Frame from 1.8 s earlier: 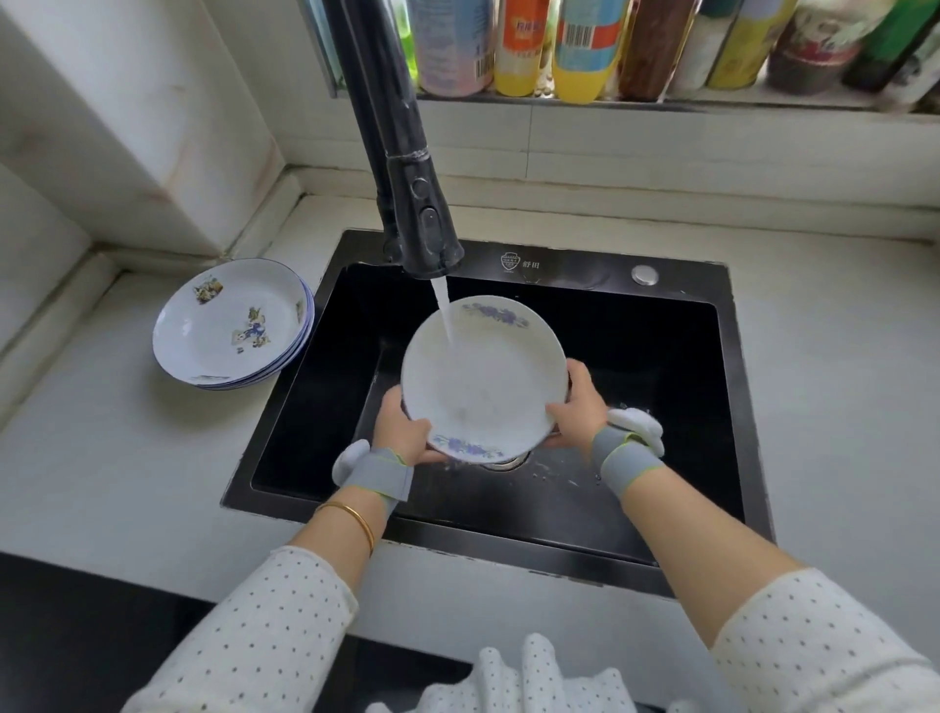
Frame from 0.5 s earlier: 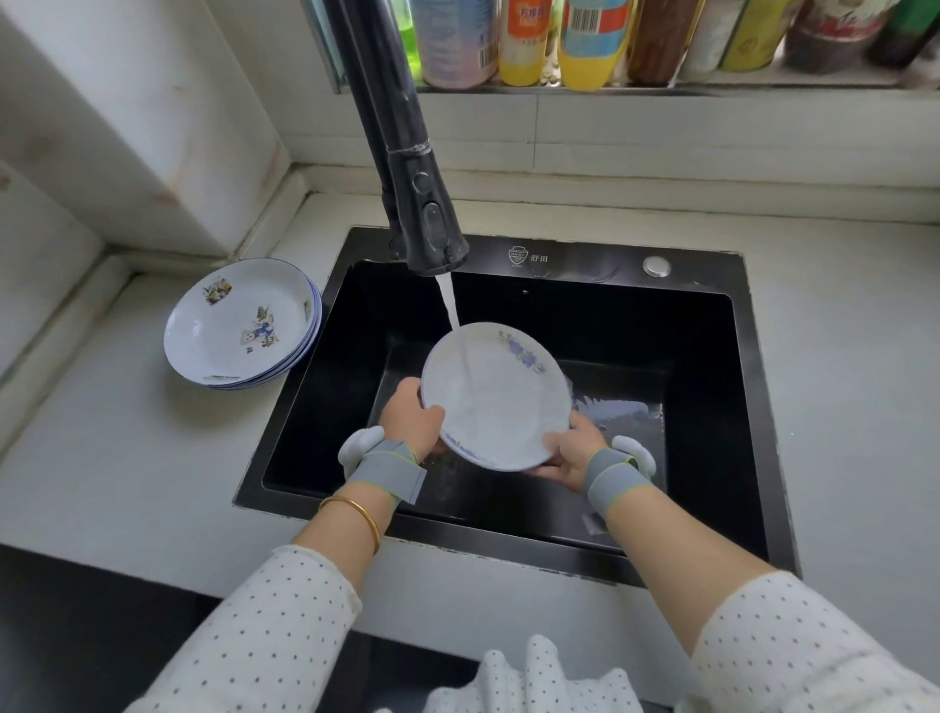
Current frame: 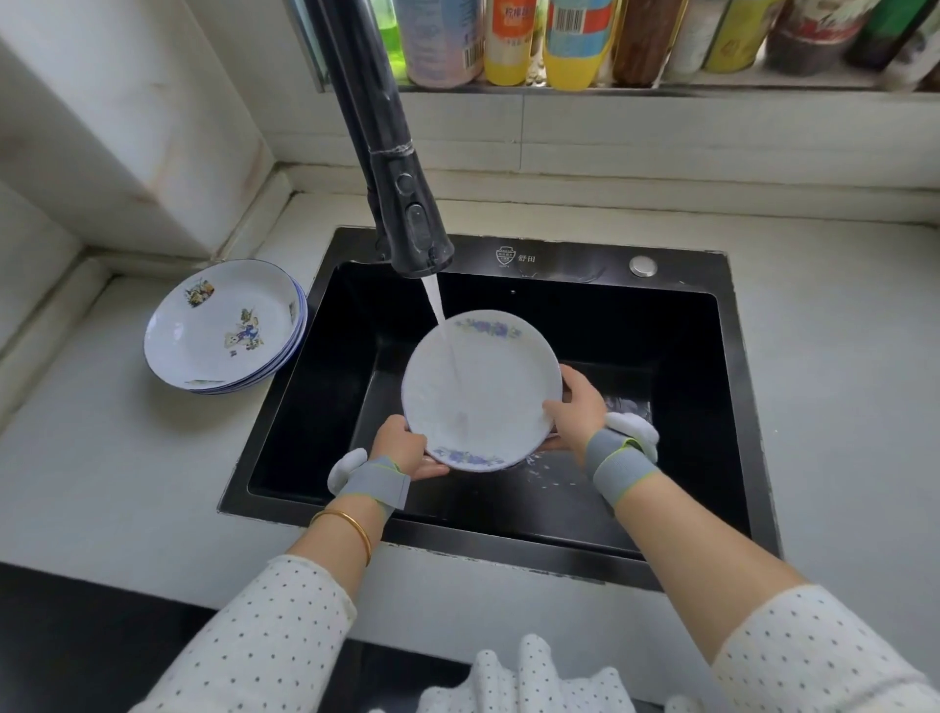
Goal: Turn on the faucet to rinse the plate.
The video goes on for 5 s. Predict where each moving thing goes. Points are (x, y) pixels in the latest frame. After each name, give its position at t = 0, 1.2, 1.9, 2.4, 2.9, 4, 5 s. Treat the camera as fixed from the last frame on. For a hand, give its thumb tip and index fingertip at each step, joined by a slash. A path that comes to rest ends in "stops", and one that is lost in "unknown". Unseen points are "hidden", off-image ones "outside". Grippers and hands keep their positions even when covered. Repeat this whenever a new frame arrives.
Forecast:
white plate with blue flowers: (482, 390) (476, 417) (483, 411) (498, 390) (498, 397) (482, 406) (478, 398)
left hand: (421, 448)/(429, 431) (409, 433)/(411, 434) (414, 438)/(416, 437) (428, 413)/(422, 406) (440, 439)/(436, 437) (439, 430)/(451, 398) (418, 380)/(425, 356)
right hand: (554, 410)/(538, 370) (538, 438)/(525, 425) (549, 430)/(533, 413) (554, 428)/(547, 402) (568, 406)/(556, 382) (529, 406)/(533, 428) (526, 433)/(517, 418)

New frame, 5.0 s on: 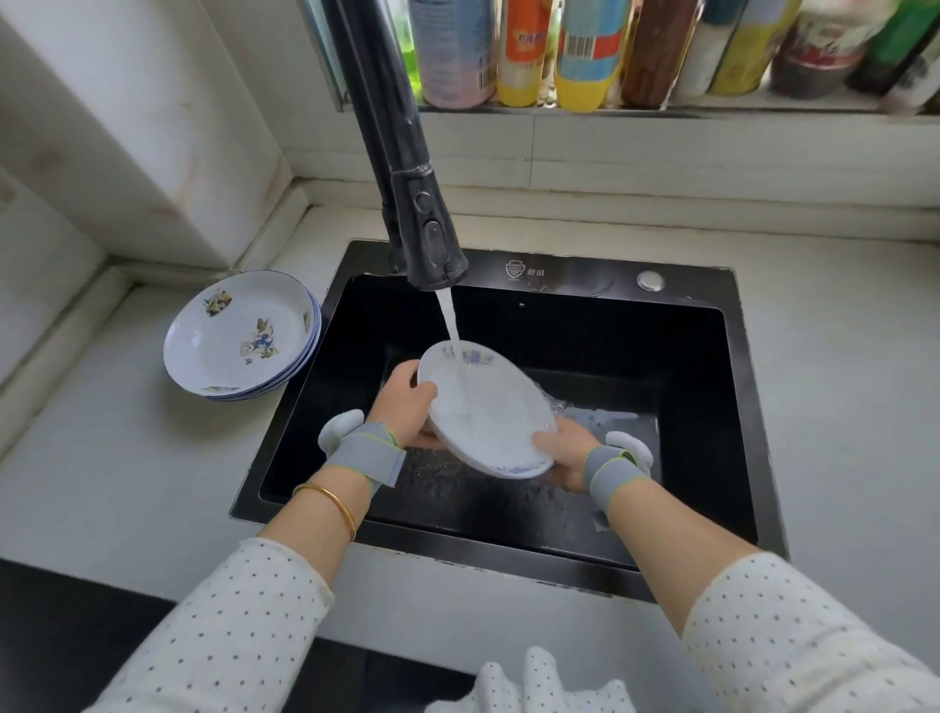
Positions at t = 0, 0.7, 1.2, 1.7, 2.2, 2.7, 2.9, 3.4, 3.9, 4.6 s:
white plate with blue flowers: (486, 409) (478, 408) (497, 386) (444, 388) (511, 391) (586, 376) (626, 343) (714, 336) (729, 336) (754, 330)
left hand: (428, 390)/(435, 366) (419, 448)/(422, 415) (414, 377)/(415, 375) (376, 412)/(368, 403) (456, 438)/(455, 410) (552, 429)/(555, 402) (589, 389)/(591, 390) (594, 415)/(600, 413) (584, 426)/(590, 425) (409, 436)/(416, 431)
right hand: (534, 444)/(524, 430) (554, 396)/(536, 375) (544, 400)/(543, 399) (516, 356)/(508, 365) (583, 340)/(575, 344) (668, 402)/(665, 411) (702, 383)/(694, 392) (735, 392)/(722, 392) (739, 379)/(726, 385) (467, 443)/(459, 448)

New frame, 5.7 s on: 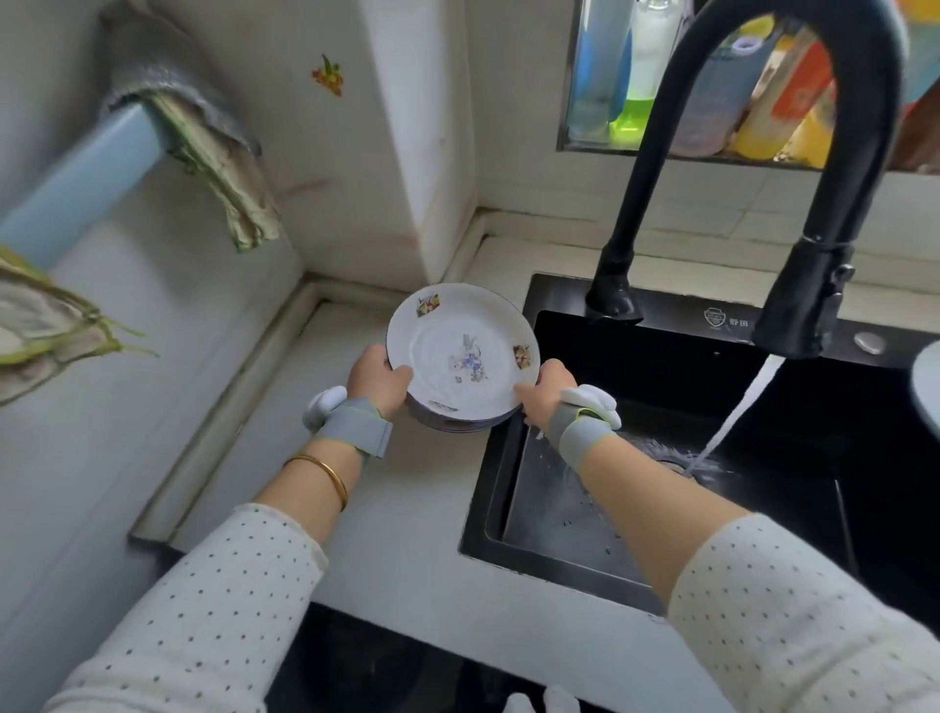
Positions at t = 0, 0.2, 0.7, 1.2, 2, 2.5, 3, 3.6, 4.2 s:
blue-rimmed cartoon plate: (463, 351) (481, 342) (647, 457) (707, 490) (717, 430) (680, 457) (685, 472) (689, 430) (682, 448)
left hand: (400, 372)/(394, 372) (414, 345)/(405, 347) (593, 444)/(585, 448) (650, 503)/(644, 488) (650, 451)/(652, 442) (637, 434)/(637, 409) (615, 468)/(606, 459) (651, 476)/(640, 459) (651, 484)/(647, 439)
right hand: (519, 384)/(530, 386) (536, 392)/(540, 391) (703, 509)/(695, 501) (791, 513)/(776, 507) (800, 470)/(795, 435) (705, 534)/(692, 494) (764, 514)/(748, 504) (775, 485)/(760, 444) (697, 496)/(705, 508)

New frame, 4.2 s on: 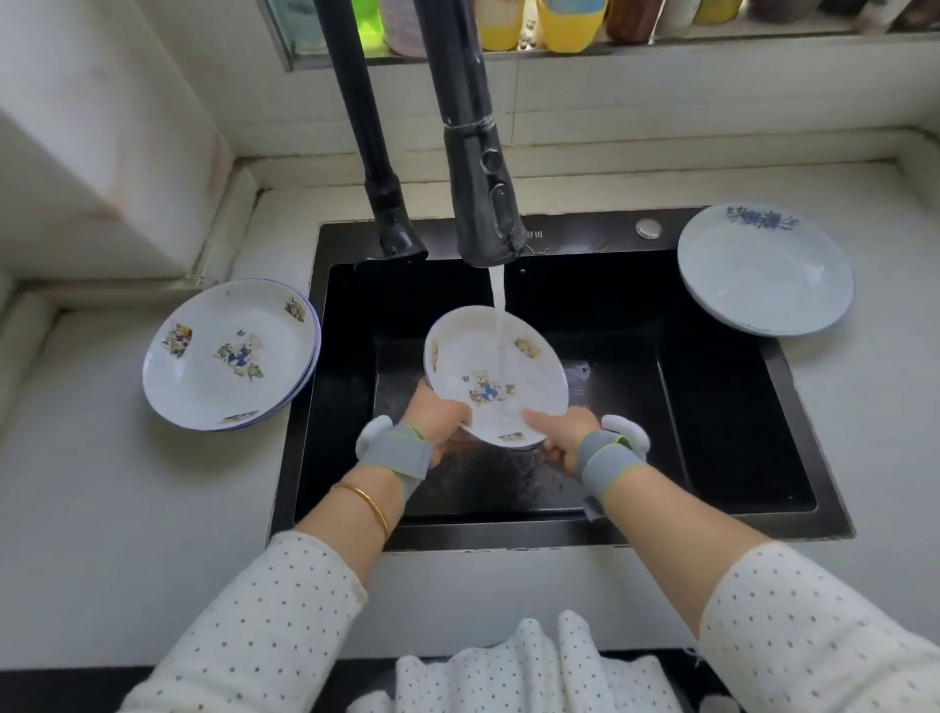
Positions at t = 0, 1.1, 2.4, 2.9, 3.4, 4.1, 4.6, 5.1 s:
blue-rimmed cartoon plate: (496, 376) (496, 360) (478, 384) (505, 378) (523, 375) (463, 385) (490, 404) (500, 386)
left hand: (466, 422)/(463, 377) (487, 419)/(480, 377) (447, 383)/(474, 386) (435, 328)/(460, 351) (472, 322)/(486, 326) (394, 372)/(407, 375) (433, 370)/(444, 372) (440, 413)/(450, 404)
right hand: (521, 418)/(530, 427) (516, 409)/(524, 423) (487, 395)/(502, 394) (540, 337)/(541, 349) (587, 330)/(564, 348) (520, 324)/(504, 353) (542, 398)/(526, 395) (567, 383)/(559, 379)

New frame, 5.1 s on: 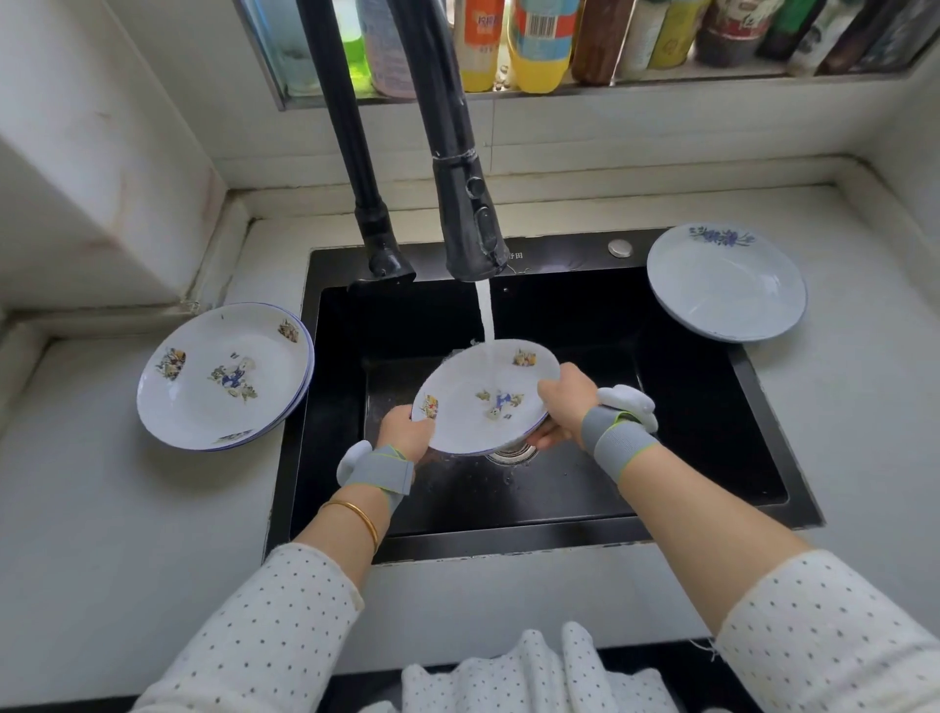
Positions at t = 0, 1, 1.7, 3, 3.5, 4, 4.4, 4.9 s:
blue-rimmed cartoon plate: (486, 397) (487, 405) (560, 347) (701, 285) (712, 280) stops
blue-rimmed cartoon plate: (223, 375) (223, 375) (223, 375) (223, 375) (223, 375) (223, 375) (235, 374) (217, 356)
left hand: (429, 427)/(439, 418) (424, 417)/(427, 413) (568, 408)/(555, 403) (670, 315)/(663, 311) (628, 367)/(642, 359) (294, 450)/(317, 446) (183, 430)/(187, 450) (150, 404)/(143, 413)
right hand: (549, 392)/(542, 389) (551, 430)/(540, 423) (657, 331)/(627, 303) (800, 289)/(802, 275) (687, 299)/(677, 286) (378, 410)/(384, 410) (282, 379)/(311, 388) (290, 382)/(304, 379)

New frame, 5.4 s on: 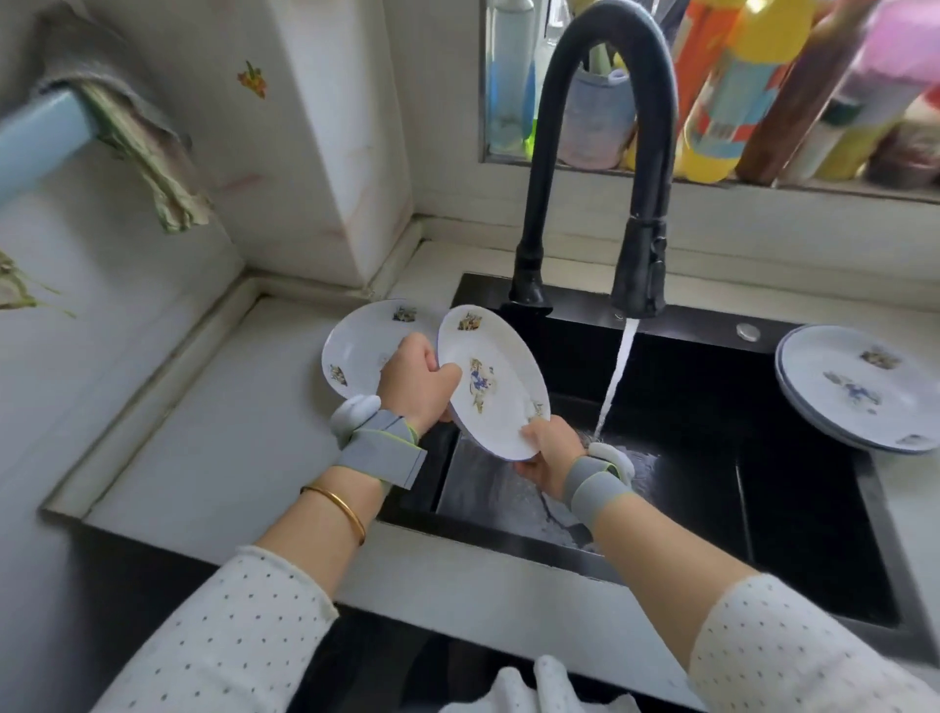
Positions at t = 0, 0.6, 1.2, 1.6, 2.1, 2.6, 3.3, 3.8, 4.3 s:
blue-rimmed cartoon plate: (493, 382) (577, 459) (591, 435) (595, 413) (573, 433) (577, 442) (586, 422) (575, 445) (576, 413)
left hand: (446, 369)/(428, 368) (542, 446)/(531, 443) (543, 472)/(550, 462) (535, 434)/(536, 426) (526, 408)/(525, 399) (521, 446)/(514, 446) (528, 428)/(519, 414) (518, 445)/(514, 436) (545, 443)/(542, 431)
right hand: (521, 433)/(518, 419) (646, 493)/(628, 488) (654, 432)/(645, 417) (661, 448)/(660, 406) (606, 497)/(602, 462) (642, 457)/(636, 449) (622, 481)/(627, 451) (635, 482)/(626, 473) (617, 467)/(620, 442)

